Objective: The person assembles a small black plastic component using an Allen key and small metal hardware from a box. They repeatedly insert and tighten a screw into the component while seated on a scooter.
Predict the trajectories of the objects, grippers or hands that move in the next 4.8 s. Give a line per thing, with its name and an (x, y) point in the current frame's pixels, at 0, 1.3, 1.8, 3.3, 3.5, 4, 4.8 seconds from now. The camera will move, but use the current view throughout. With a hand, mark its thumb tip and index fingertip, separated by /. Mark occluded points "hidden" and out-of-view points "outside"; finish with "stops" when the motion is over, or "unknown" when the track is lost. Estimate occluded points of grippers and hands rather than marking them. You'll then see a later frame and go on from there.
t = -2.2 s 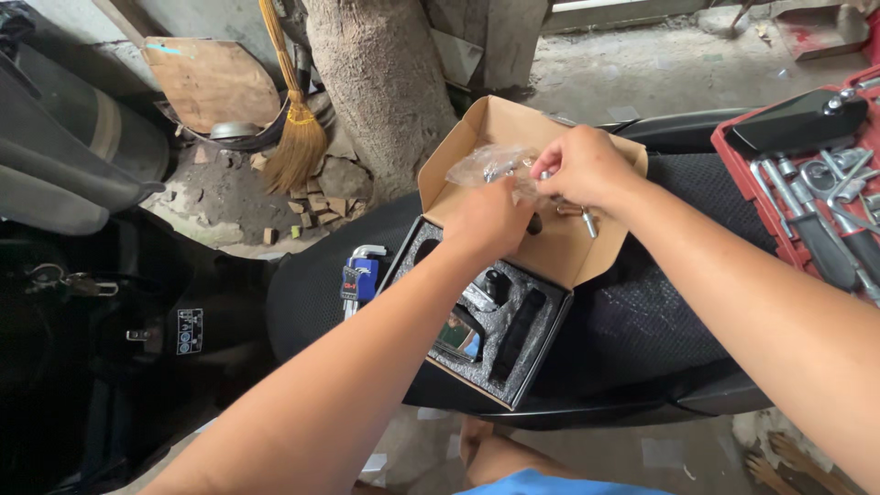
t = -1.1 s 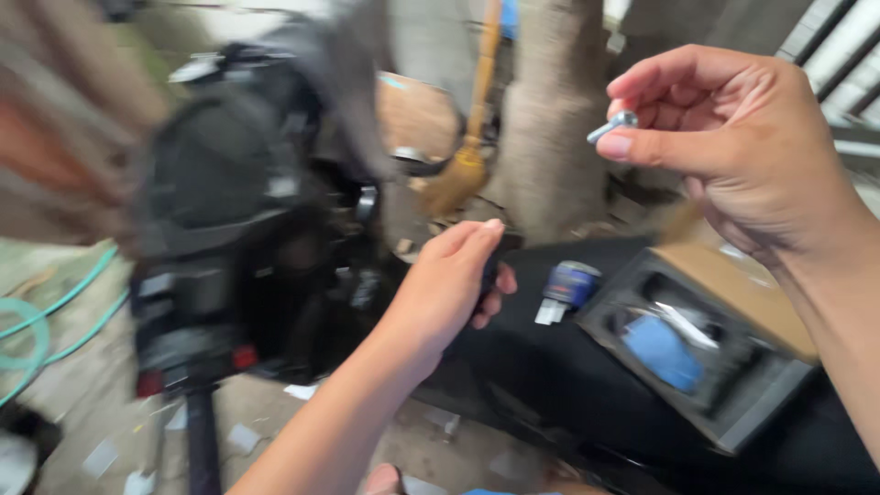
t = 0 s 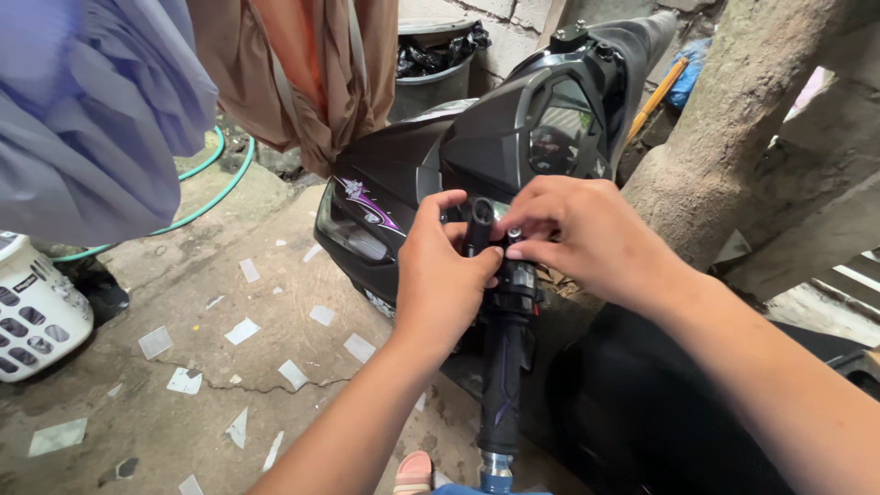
black mirror stem with ring end: (478, 226) (475, 228) (493, 235) (522, 232) (522, 233) (524, 228) (509, 232)
silver socket bolt: (514, 234) (522, 236) (536, 204) (515, 215) (519, 217) (524, 215) (516, 223)
left hand: (498, 247)/(466, 196) (497, 249)/(473, 206) (516, 253)/(505, 221) (533, 250)/(516, 239) (531, 250)/(519, 240) (530, 251)/(522, 239) (534, 230)/(507, 208)
right hand: (514, 254)/(502, 225) (518, 251)/(515, 215) (545, 203)/(548, 185) (527, 215)/(519, 204) (531, 216)/(524, 205) (561, 207)/(537, 196) (565, 216)/(541, 193)

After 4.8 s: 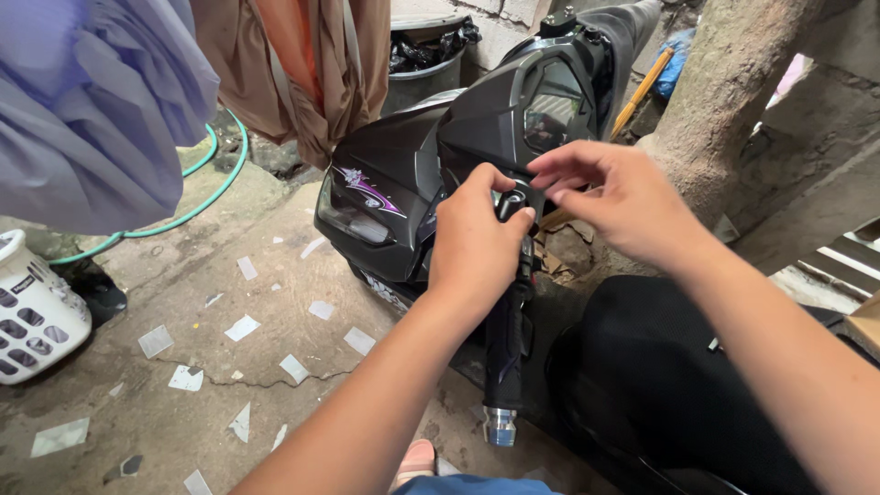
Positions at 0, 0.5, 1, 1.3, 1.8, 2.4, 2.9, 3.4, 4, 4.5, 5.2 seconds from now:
black mirror stem with ring end: (509, 208) (506, 209) (475, 202) (484, 204) (733, 254) (873, 330) outside outside (840, 304) (841, 309) outside
silver socket bolt: (516, 198) (516, 196) (505, 203) (502, 204) hidden hidden hidden hidden hidden hidden outside
left hand: (533, 204)/(507, 184) (520, 214)/(503, 203) (491, 203)/(480, 188) (502, 200)/(498, 199) (758, 245)/(742, 233) outside outside outside (854, 331)/(815, 314) (857, 334)/(825, 328) outside
right hand: (561, 192)/(538, 171) (562, 210)/(544, 195) (562, 218)/(543, 205) (545, 211)/(532, 191) (763, 273)/(745, 262) outside outside outside outside outside outside

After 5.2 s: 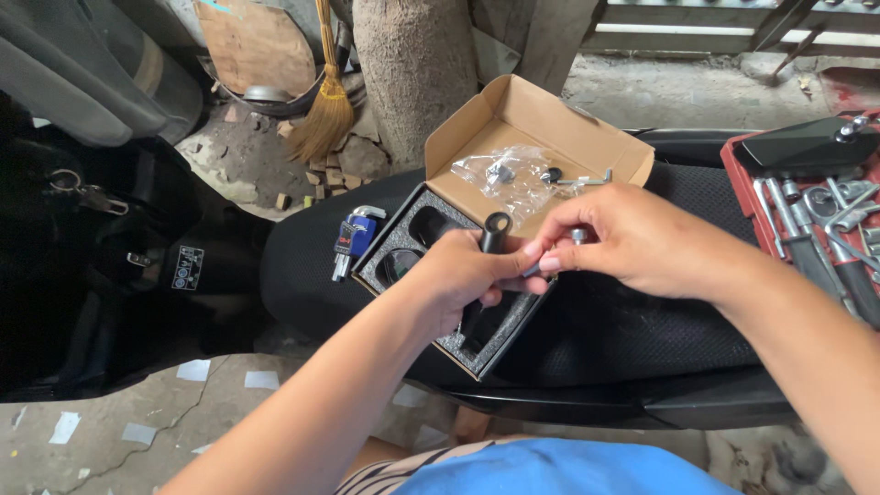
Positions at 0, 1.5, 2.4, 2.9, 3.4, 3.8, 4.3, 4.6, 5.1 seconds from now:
black mirror stem with ring end: (494, 241) (488, 190) (460, 220) (430, 210) (453, 221) (490, 248) (505, 247) (497, 254) (490, 168)
silver socket bolt: (577, 237) (587, 188) (590, 159) (541, 160) (552, 157) (552, 157) (552, 157) (552, 157) hidden
short silver bolt: (532, 269) (571, 179) (521, 188) (506, 187) (595, 191) (638, 192) (626, 181) (617, 173) (598, 154)
gold adapter bolt: (564, 195) (564, 195) (564, 195) (564, 195) (564, 195) (564, 195) (564, 195) (562, 189) (591, 123)
left hand: (538, 250)/(544, 255) (552, 180)/(546, 176) (513, 190)/(524, 171) (494, 195)/(496, 173) (505, 267)/(479, 247) (525, 267)/(523, 266) (541, 253)/(527, 275) (531, 262)/(515, 287) (546, 172)/(539, 160)
right hand: (543, 263)/(532, 263) (567, 200)/(597, 122) (588, 159)/(594, 131) (552, 157)/(542, 137) (512, 243)/(503, 244) (634, 177)/(624, 172) (586, 211)/(594, 204) (568, 193)/(573, 181) (597, 137)/(594, 123)

